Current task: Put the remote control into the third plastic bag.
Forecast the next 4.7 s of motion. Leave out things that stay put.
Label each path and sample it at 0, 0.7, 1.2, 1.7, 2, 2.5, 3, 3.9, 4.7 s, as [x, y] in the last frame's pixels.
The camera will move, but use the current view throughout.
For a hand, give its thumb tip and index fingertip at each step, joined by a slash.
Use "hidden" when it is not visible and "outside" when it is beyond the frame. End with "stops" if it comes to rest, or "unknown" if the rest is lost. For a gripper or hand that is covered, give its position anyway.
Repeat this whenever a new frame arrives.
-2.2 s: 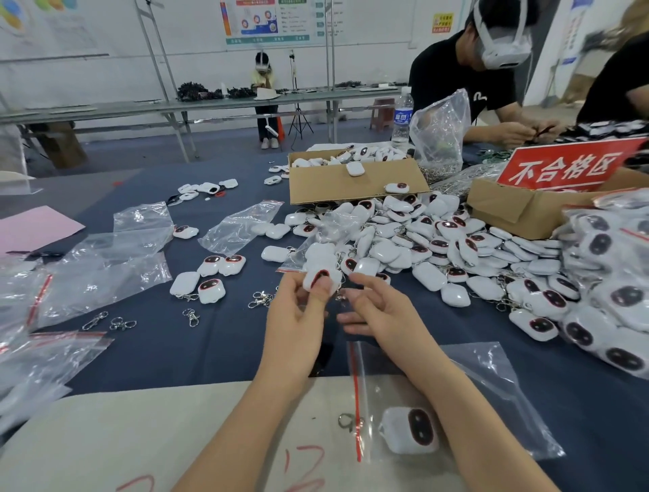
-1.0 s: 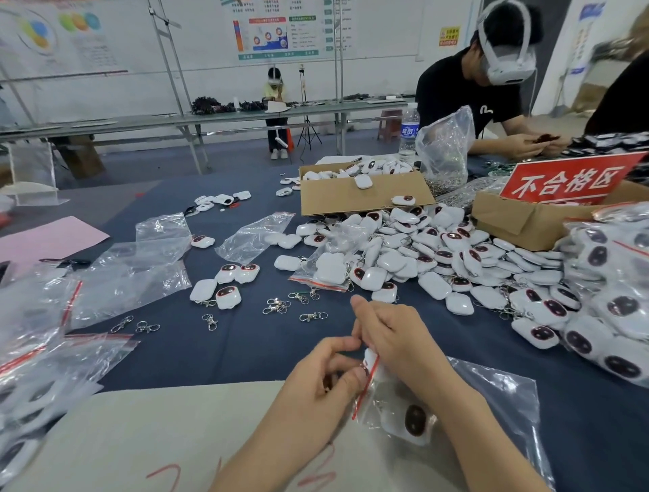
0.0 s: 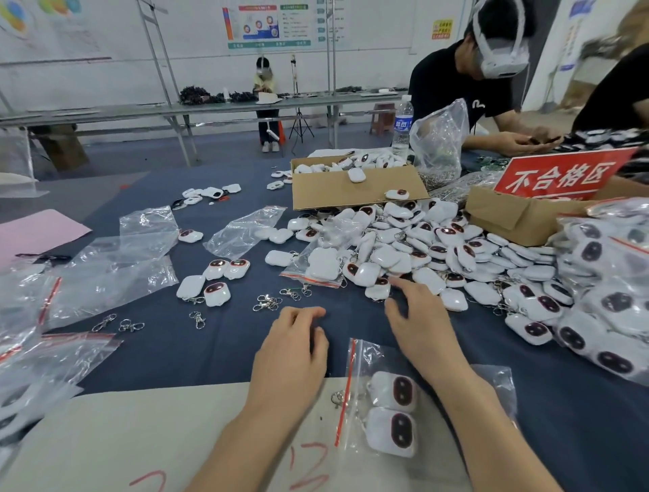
white keychain remote: [378, 290] [362, 305] [361, 296] [353, 291] [355, 291] [358, 295] [358, 294] [354, 294] [360, 288]
left hand: [317, 322]/[325, 306] [352, 308]/[354, 277] [359, 299]/[360, 292] [345, 290]/[354, 292] [353, 294]/[361, 297] [356, 296]/[363, 297] [359, 296]/[364, 295] [358, 308]/[361, 291] [355, 300]/[357, 288]
right hand: [388, 300]/[389, 277] [369, 308]/[364, 278] [367, 301]/[351, 294] [358, 296]/[349, 287] [359, 297]/[351, 287] [362, 296]/[353, 289] [364, 296]/[357, 292] [360, 303]/[353, 291] [368, 291]/[367, 288]

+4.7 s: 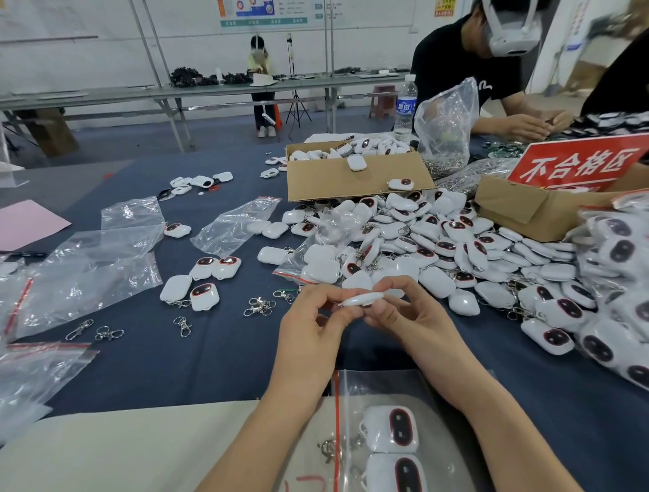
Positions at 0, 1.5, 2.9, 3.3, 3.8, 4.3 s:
clear zip bag with red seal: [418, 432] [418, 432] [418, 432] [418, 432] [436, 464] [444, 469]
white keychain remote: [363, 299] [362, 303] [368, 311] [317, 347] [351, 396] [369, 395]
left hand: [356, 306]/[359, 294] [349, 294]/[358, 291] [350, 296]/[366, 290] [294, 331]/[308, 330] [332, 405]/[342, 373] [358, 397]/[350, 396]
right hand: [372, 299]/[370, 293] [369, 296]/[356, 285] [380, 287]/[367, 304] [346, 319]/[336, 332] [334, 347]/[358, 378] [334, 341]/[364, 373]

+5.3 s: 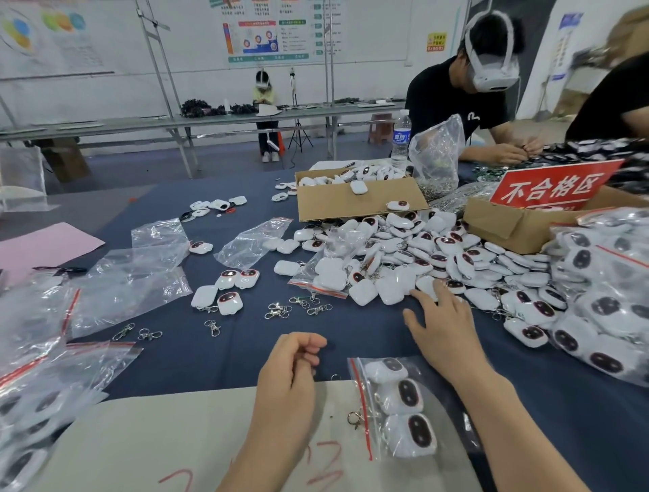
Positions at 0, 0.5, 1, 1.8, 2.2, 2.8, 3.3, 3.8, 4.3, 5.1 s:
white keychain remote: [429, 288] [418, 298] [365, 320] [357, 323] [357, 322] [358, 318] [358, 318] [359, 315] [363, 314] [358, 316]
left hand: [296, 363]/[326, 348] [322, 324]/[338, 322] [372, 323]/[375, 308] [355, 321]/[357, 328] [356, 320]/[360, 324] [362, 328]/[367, 312] [365, 325]/[368, 310] [354, 323]/[361, 316] [369, 320]/[368, 311] [364, 324]/[357, 293]
right hand: [409, 311]/[417, 288] [425, 296]/[417, 281] [368, 310]/[362, 303] [368, 317]/[350, 316] [367, 317]/[353, 317] [367, 316]/[354, 310] [366, 319]/[354, 311] [361, 324]/[357, 310] [369, 315]/[363, 306] [369, 329]/[365, 310]

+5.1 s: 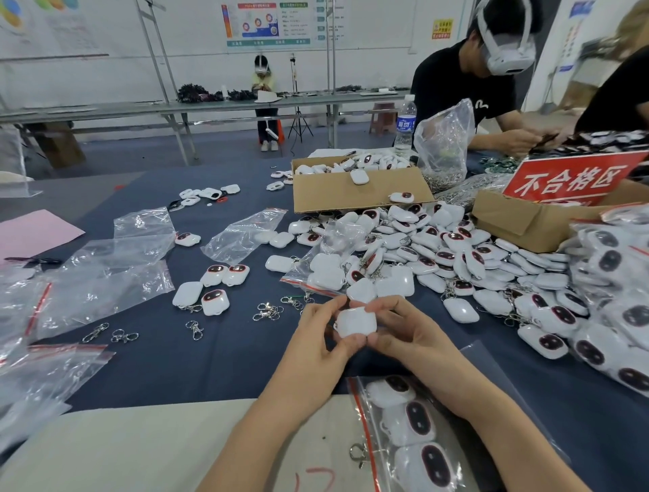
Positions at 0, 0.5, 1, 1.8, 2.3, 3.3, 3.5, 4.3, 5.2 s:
left hand: [363, 331]/[355, 295] [354, 339]/[362, 314] [352, 332]/[366, 317] [349, 328]/[363, 316] [352, 326]/[357, 315] [344, 330]/[353, 317] [342, 328]/[351, 321] [351, 315]/[364, 313] [350, 330]/[365, 317]
right hand: [369, 336]/[364, 315] [370, 332]/[363, 317] [372, 332]/[365, 322] [374, 317]/[368, 319] [367, 328]/[363, 316] [361, 333]/[364, 321] [360, 334]/[360, 323] [372, 321]/[361, 310] [373, 318]/[369, 326]

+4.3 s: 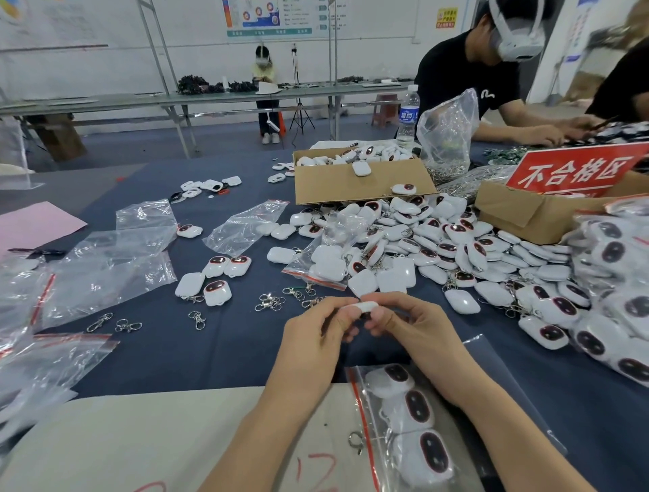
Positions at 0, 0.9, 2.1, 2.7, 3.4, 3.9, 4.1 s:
white keychain remote: [363, 308] [362, 316] [376, 389] [413, 404] [438, 402] stops
white keychain remote: [391, 282] [391, 282] [391, 282] [391, 282] [394, 285] [387, 288] [380, 300]
left hand: [352, 305]/[365, 303] [351, 321]/[367, 308] [368, 381]/[358, 385] [409, 414]/[426, 410] [318, 325]/[335, 317] [355, 297]/[372, 278] [373, 313]/[384, 286]
right hand: [373, 311]/[363, 301] [374, 308]/[371, 316] [379, 356]/[365, 349] [383, 348]/[375, 348] [396, 298]/[388, 279] [386, 295]/[390, 280] [382, 295]/[385, 293]

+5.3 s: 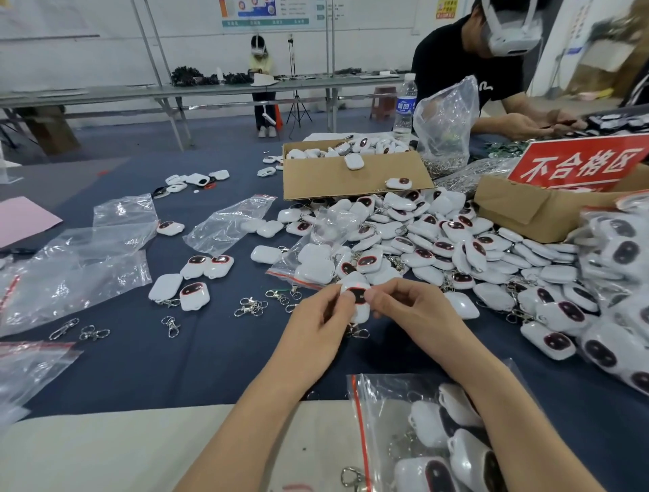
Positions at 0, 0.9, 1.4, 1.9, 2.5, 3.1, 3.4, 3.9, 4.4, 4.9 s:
white keychain remote: [355, 301] [358, 298] [359, 298] [357, 292] [355, 296] [356, 303] [350, 296] [368, 291] [366, 296] [364, 298]
left hand: [350, 290]/[354, 313] [364, 307]/[377, 291] [365, 309]/[377, 290] [361, 301]/[363, 276] [357, 307]/[356, 271] [347, 308]/[355, 290] [337, 286]/[349, 274] [357, 288]/[376, 281] [352, 304]/[368, 297] [354, 305]/[365, 284]
right hand: [365, 290]/[365, 300] [370, 290]/[367, 292] [374, 288]/[367, 288] [373, 289]/[368, 281] [364, 307]/[361, 274] [367, 301]/[366, 288] [361, 305]/[360, 288] [372, 298]/[375, 292] [367, 305]/[370, 293] [366, 306]/[365, 291]

